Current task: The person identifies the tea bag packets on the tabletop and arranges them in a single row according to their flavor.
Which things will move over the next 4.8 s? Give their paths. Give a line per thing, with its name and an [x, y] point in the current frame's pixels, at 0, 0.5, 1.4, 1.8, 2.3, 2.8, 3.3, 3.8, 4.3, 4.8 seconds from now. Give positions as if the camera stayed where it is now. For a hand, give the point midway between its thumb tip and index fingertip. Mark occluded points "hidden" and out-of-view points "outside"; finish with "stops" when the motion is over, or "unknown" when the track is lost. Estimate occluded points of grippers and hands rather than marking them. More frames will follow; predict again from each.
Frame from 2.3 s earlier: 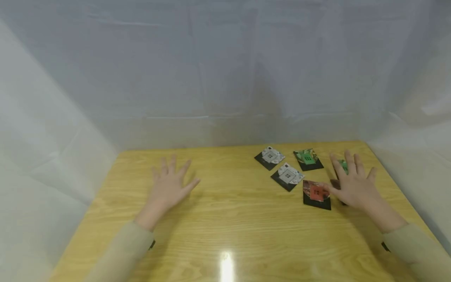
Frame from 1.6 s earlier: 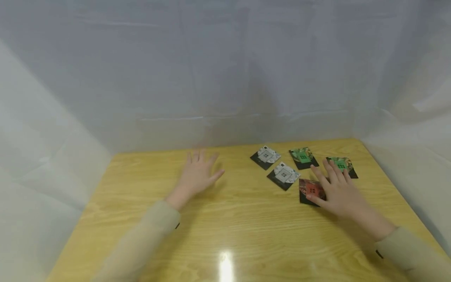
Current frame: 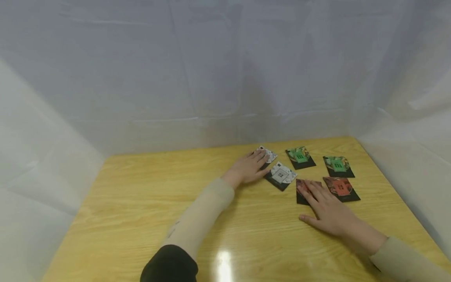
white and black tea bag packet: [263, 157] [258, 158] [232, 168] [212, 173] [183, 177] [168, 180] [152, 182] stops
left hand: [262, 162] [258, 164] [232, 175] [214, 179] [188, 180] unknown

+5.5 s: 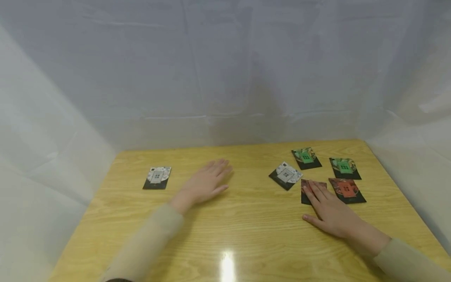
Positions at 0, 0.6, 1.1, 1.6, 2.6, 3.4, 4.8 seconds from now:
white and black tea bag packet: [285, 176] [285, 176] [285, 176] [285, 176] hidden [267, 175] [213, 172]
left hand: [225, 175] [252, 179] [268, 181] [280, 180] unknown

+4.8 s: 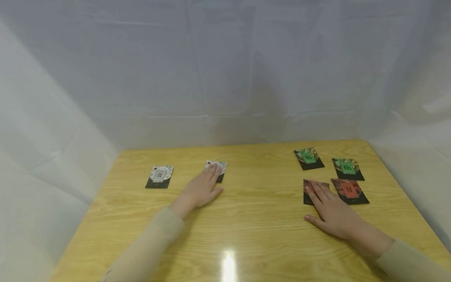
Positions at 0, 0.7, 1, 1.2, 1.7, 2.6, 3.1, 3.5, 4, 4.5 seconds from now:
white and black tea bag packet: [215, 172] [200, 173] [194, 174] stops
red and black tea bag packet: [316, 193] [316, 193] [316, 193] [316, 193] [316, 193] [303, 188] [284, 181] [267, 176] [244, 174] [230, 175]

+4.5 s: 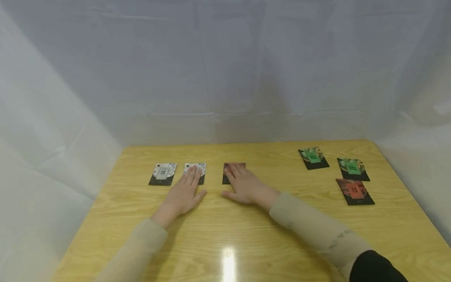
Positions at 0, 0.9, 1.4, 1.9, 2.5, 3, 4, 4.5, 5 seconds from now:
red and black tea bag packet: [234, 174] [225, 174] stops
right hand: [218, 179] [209, 179] [208, 178] [212, 175] [232, 170] [254, 168] [316, 179] [334, 190] [332, 191]

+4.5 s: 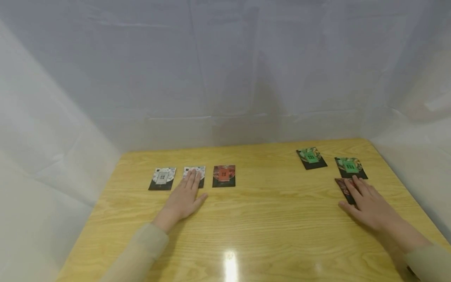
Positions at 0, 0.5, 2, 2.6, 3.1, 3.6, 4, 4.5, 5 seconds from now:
red and black tea bag packet: [354, 191] [353, 191] [307, 183] [277, 177] [263, 174] [260, 175] stops
right hand: [332, 189] [331, 190] [287, 186] [260, 180] [246, 176] [244, 175] [247, 180] [248, 184] [241, 183]

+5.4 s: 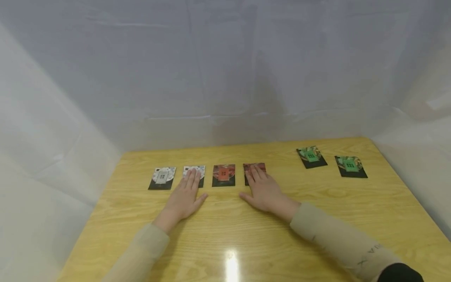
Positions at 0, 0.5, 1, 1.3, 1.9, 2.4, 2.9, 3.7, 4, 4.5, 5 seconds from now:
green and black tea bag packet: [311, 157] [311, 157] [311, 157] [311, 157] [311, 157] [311, 157] [311, 157] [311, 158] [311, 158] [307, 161] [301, 165]
right hand: [237, 181] [236, 181] [236, 180] [235, 176] [247, 166] [265, 161] [283, 159] [292, 161] [291, 162] [287, 165] [280, 170]

